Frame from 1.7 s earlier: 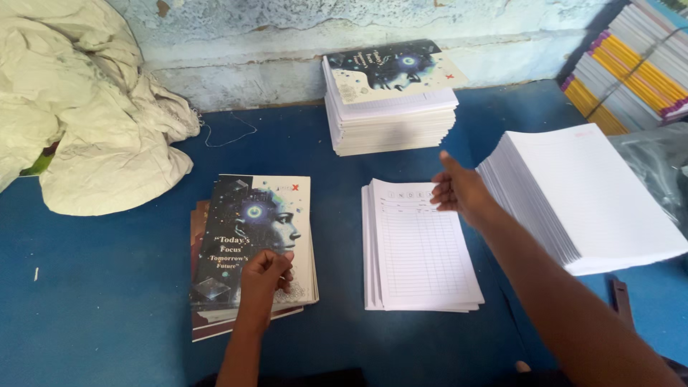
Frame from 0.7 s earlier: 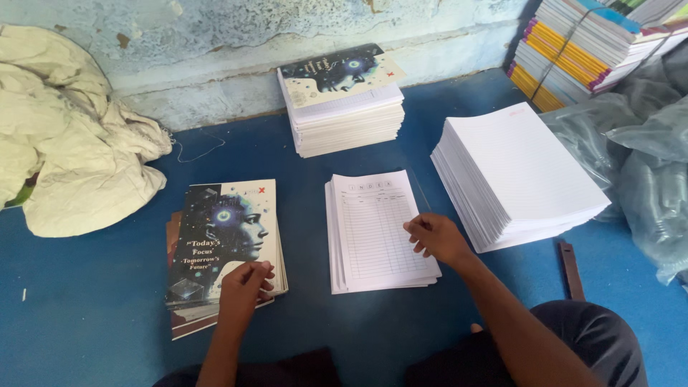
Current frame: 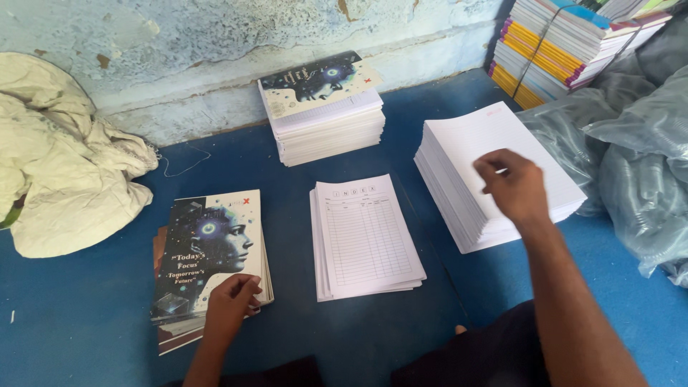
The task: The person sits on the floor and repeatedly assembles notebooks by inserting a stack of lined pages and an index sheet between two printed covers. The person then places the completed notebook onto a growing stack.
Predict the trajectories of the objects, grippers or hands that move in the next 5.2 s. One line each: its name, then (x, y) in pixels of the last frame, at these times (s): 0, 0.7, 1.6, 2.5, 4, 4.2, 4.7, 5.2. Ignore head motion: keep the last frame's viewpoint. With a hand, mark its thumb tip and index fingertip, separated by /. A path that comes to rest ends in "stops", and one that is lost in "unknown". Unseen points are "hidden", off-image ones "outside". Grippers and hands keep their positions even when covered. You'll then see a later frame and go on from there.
bundle of lined pages: (497, 151) (497, 151) (459, 149) (350, 164) (369, 195) (376, 189) (390, 184) (392, 184)
left hand: (256, 279)/(259, 281) (333, 270)/(334, 272) (357, 224)/(354, 207) (384, 179)/(368, 187) (328, 203)/(334, 194) (319, 198)/(333, 205) (391, 279)/(380, 259) (383, 293)/(377, 270)
right hand: (479, 165)/(478, 163) (540, 195)/(581, 180) (499, 163)/(503, 143) (390, 230)/(389, 203) (401, 213)/(397, 200) (408, 208)/(404, 196) (419, 199)/(419, 189) (420, 199)/(420, 187)

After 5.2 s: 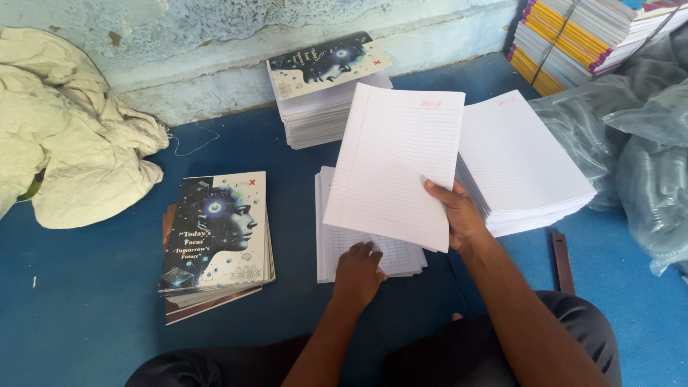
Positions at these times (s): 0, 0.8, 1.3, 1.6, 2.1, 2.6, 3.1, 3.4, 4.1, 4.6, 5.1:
bundle of lined pages: (398, 167) (403, 163) (396, 184) (393, 189) (401, 174) (391, 164) hidden hidden hidden hidden hidden
folded index sheet: (374, 242) (346, 234) (323, 213) (320, 207) (364, 215) (364, 222) (361, 208) stops
left hand: (384, 277)/(379, 253) (330, 234)/(332, 247) (295, 239)/(298, 233) (292, 238)/(294, 227) (302, 228)/(323, 234) (307, 223)/(315, 222) (307, 216)/(319, 212) (304, 211)/(316, 207) (302, 206)/(315, 202) (305, 205)/(317, 202) (323, 215)/(327, 211)
right hand: (424, 183)/(426, 171) (425, 181)/(433, 169) (419, 194)/(423, 181) (414, 201)/(421, 191) (405, 211)/(409, 200) (398, 212)/(394, 197) (392, 218)/(387, 204) stops

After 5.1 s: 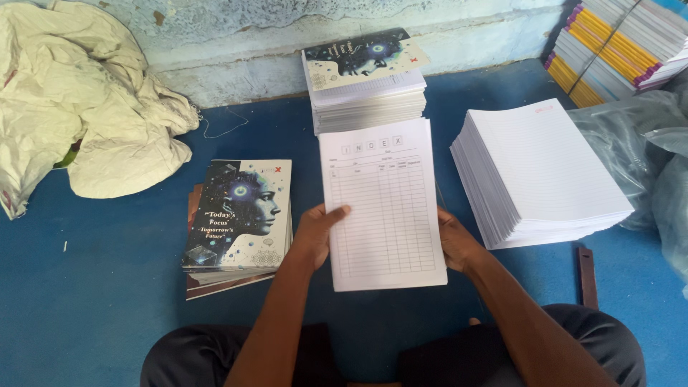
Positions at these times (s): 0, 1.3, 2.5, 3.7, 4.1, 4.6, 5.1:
folded index sheet: (383, 204) (395, 190) (385, 204) (385, 207) (386, 204) (353, 203) (310, 204)
printed notebook cover with face design: (241, 212) (241, 212) (241, 212) (260, 214) (259, 210) (246, 198) (241, 198)
left hand: (348, 209)/(351, 206) (368, 200)/(373, 190) (279, 248)/(268, 228) (281, 258)/(281, 248) (271, 236)/(264, 239) (264, 229)/(257, 223) (270, 231)/(260, 225)
right hand: (415, 221)/(407, 206) (409, 214)/(408, 200) (416, 218)/(411, 202) (414, 219)/(411, 203) (414, 215)/(411, 203) (379, 215)/(379, 200) (328, 212)/(328, 200)

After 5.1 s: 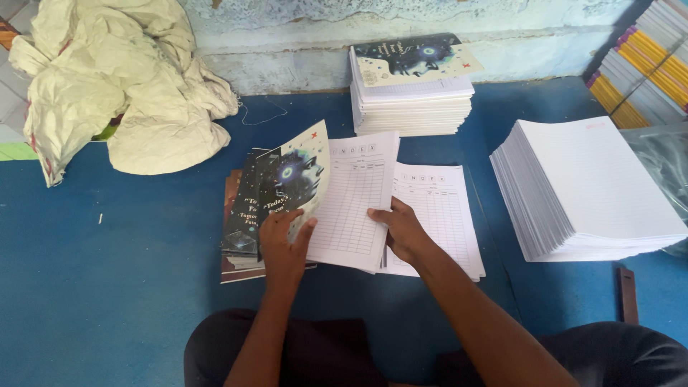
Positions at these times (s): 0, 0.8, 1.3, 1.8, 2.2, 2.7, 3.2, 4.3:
folded index sheet: (351, 201) (350, 201) (374, 175) hidden hidden hidden hidden hidden
printed notebook cover with face design: (294, 188) (301, 189) (317, 191) (336, 202) (341, 204) (341, 203) (343, 202) (355, 215)
left hand: (313, 224)/(301, 217) (271, 218)/(271, 219) (275, 223)/(277, 203) (281, 210)/(293, 203) (286, 212)/(297, 204) (291, 211)/(297, 203) (305, 220)/(312, 220) (317, 222)/(324, 220)
right hand: (370, 211)/(368, 199) (364, 208)/(361, 195) (370, 216)/(363, 197) (379, 219)/(372, 199) (380, 221)/(374, 203) (381, 219)/(372, 204) (380, 218)/(373, 205) (394, 219)/(390, 215)

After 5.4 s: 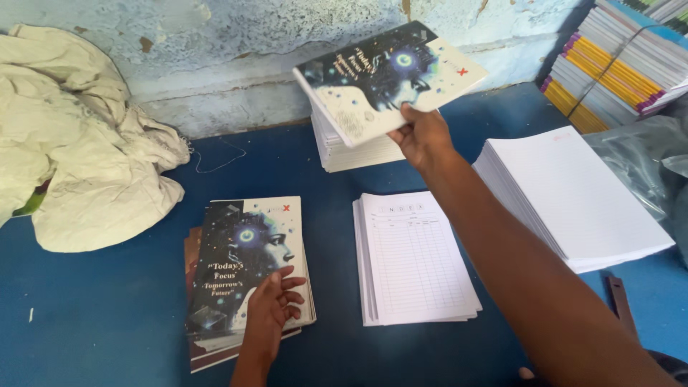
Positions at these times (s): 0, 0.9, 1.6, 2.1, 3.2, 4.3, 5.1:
left hand: (276, 273)/(293, 271) (279, 272)/(300, 269) (287, 272)/(304, 272) (292, 273)/(293, 291) (316, 293)/(317, 309) (392, 280)/(393, 303) (415, 288)/(416, 308)
right hand: (406, 103)/(402, 97) (384, 110)/(394, 111) (380, 112)/(394, 142) (415, 110)/(406, 157) (453, 235)/(453, 271) (619, 216)/(641, 203) (638, 207)/(654, 199)

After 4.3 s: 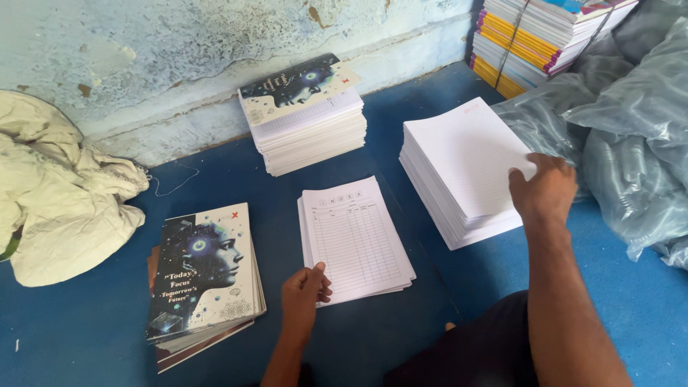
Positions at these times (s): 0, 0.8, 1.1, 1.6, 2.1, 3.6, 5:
bundle of lined pages: (475, 159) (475, 157) (471, 145) (372, 183) (308, 196) (324, 211) (366, 188)
left hand: (321, 264)/(326, 285) (341, 268)/(347, 286) (339, 261)/(349, 282) (349, 230)/(351, 225) (327, 199)/(330, 201) (289, 228)/(291, 212) (365, 299)/(360, 280)
right hand: (514, 173)/(530, 158) (523, 162)/(536, 153) (519, 149)/(523, 137) (408, 186)/(405, 170) (350, 245)/(337, 227) (359, 231)/(359, 215) (390, 205)/(395, 188)

